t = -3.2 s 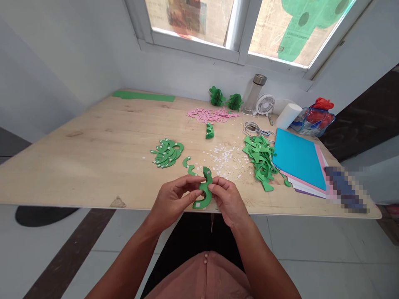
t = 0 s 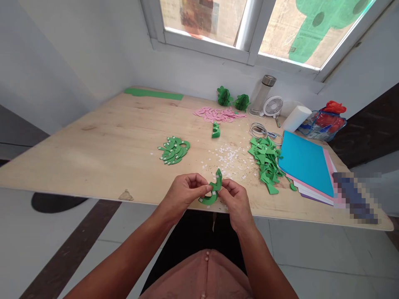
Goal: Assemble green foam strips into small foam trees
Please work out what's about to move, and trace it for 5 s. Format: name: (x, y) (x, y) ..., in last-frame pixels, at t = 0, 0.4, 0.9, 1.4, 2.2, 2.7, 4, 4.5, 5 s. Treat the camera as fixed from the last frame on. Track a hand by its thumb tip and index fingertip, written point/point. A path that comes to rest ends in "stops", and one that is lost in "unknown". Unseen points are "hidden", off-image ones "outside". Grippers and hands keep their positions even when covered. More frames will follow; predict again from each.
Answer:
layered stack of curved green foam pieces: (214, 190) (213, 191) (213, 191) (213, 191) (211, 189) (212, 188) (210, 182) stops
left hand: (216, 188)/(209, 191) (215, 187)/(208, 190) (213, 186)/(208, 190) (213, 188)/(208, 188) (211, 187)/(207, 189) (212, 187)/(208, 190) (210, 184)/(207, 184) stops
right hand: (216, 187)/(213, 186) (216, 187)/(213, 187) (216, 187)/(213, 187) (215, 187)/(212, 187) (214, 188)/(210, 187) (216, 189)/(212, 188) (216, 193)/(213, 196) (219, 191)/(216, 195) (219, 192)/(216, 194)

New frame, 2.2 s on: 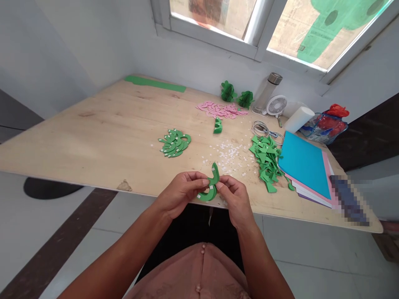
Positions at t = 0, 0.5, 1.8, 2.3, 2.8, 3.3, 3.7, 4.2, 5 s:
layered stack of curved green foam pieces: (213, 184) (214, 183) (212, 177) stops
left hand: (213, 183)/(209, 184) (214, 182)/(210, 185) (213, 179)/(209, 179) (212, 179)/(210, 178) (213, 178)/(208, 177) (214, 180)/(208, 179) (216, 179)/(211, 179) (215, 179)/(211, 177) (217, 180)/(216, 173)
right hand: (216, 183)/(211, 182) (218, 184)/(213, 183) (218, 188)/(214, 191) (221, 186)/(217, 190) (221, 187)/(218, 189) (220, 189)/(221, 186) (218, 186)/(223, 179) (215, 186)/(215, 175) (214, 183)/(213, 184)

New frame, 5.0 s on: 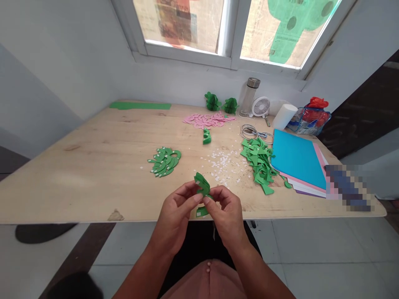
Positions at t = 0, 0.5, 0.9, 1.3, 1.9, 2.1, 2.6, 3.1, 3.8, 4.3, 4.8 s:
left hand: (205, 194)/(204, 186) (205, 186)/(203, 190) (206, 188)/(205, 187) (200, 181)/(201, 185) (207, 196)/(205, 194) (204, 194)/(201, 193) (206, 205)/(204, 198) (208, 211)/(211, 203) (203, 211)/(208, 205) (200, 209)/(205, 208) (199, 208)/(202, 204)
right hand: (204, 197)/(204, 197) (206, 201)/(205, 201) (205, 201)/(205, 200) (205, 203)/(205, 203) (207, 198)/(206, 198) (209, 198)/(206, 196) (214, 195)/(212, 196) (212, 195)/(210, 195) (209, 199)/(208, 195) (206, 199)/(204, 196) (205, 199)/(205, 199)

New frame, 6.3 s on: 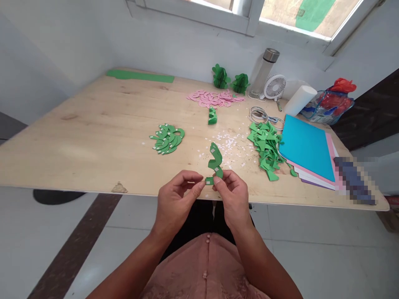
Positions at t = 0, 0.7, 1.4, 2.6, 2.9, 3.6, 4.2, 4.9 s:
layered stack of curved green foam pieces: (216, 164) (220, 163) (222, 163) (206, 174) (204, 175) (194, 172) (196, 174) (198, 177)
left hand: (205, 183)/(203, 182) (207, 185)/(209, 181) (209, 189)/(213, 188) (213, 186)/(208, 172) (211, 188)/(205, 172) (205, 175)/(199, 164) (209, 177)/(202, 167) (212, 185)/(204, 170)
right hand: (215, 177)/(214, 179) (217, 179)/(216, 178) (219, 176)/(217, 177) (208, 187)/(208, 188) (205, 189)/(206, 189) (208, 194)/(211, 180) (206, 192)/(204, 189) (213, 187)/(210, 189)

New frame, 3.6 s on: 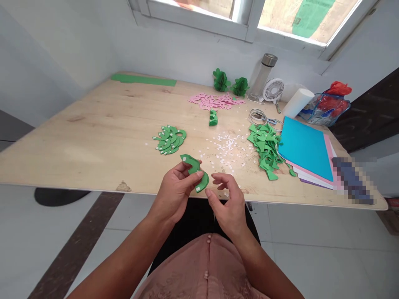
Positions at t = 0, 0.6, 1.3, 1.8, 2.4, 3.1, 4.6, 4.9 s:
layered stack of curved green foam pieces: (196, 170) (198, 172) (200, 175) (195, 173) (197, 170) (203, 168) (210, 165) (208, 166)
left hand: (206, 173)/(201, 162) (211, 175)/(203, 165) (214, 182)/(206, 168) (209, 176)/(200, 164) (213, 173)/(202, 164) (220, 171)/(208, 161) (227, 167)/(215, 156) (226, 168)/(213, 157)
right hand: (209, 192)/(212, 178) (207, 189)/(205, 186) (214, 185)/(211, 187) (215, 188)/(213, 184) (215, 187)/(207, 184) (221, 183)/(214, 182) (225, 175)/(222, 183) (221, 175)/(220, 183)

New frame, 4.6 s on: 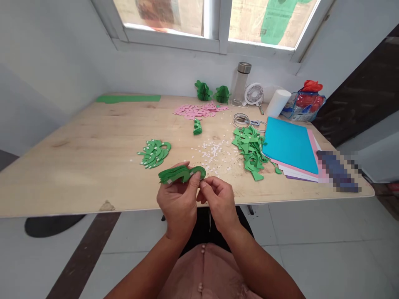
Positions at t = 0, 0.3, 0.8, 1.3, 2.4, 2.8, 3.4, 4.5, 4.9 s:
layered stack of curved green foam pieces: (184, 174) (182, 175) (181, 175) (180, 175) (180, 175) (181, 168) (184, 171) (193, 172) (195, 171)
left hand: (201, 174)/(189, 165) (199, 175)/(186, 166) (199, 174)/(187, 167) (199, 172)/(185, 165) (198, 174)/(184, 167) (193, 169)/(182, 161) (196, 172)/(189, 164) (204, 175)/(199, 170) (207, 177)/(204, 169)
right hand: (200, 182)/(198, 190) (197, 182)/(198, 191) (196, 183)/(197, 191) (197, 184)/(197, 190) (199, 184)/(197, 190) (205, 185)/(201, 192) (208, 176)/(202, 183) (208, 178)/(204, 182) (210, 179)/(206, 181)

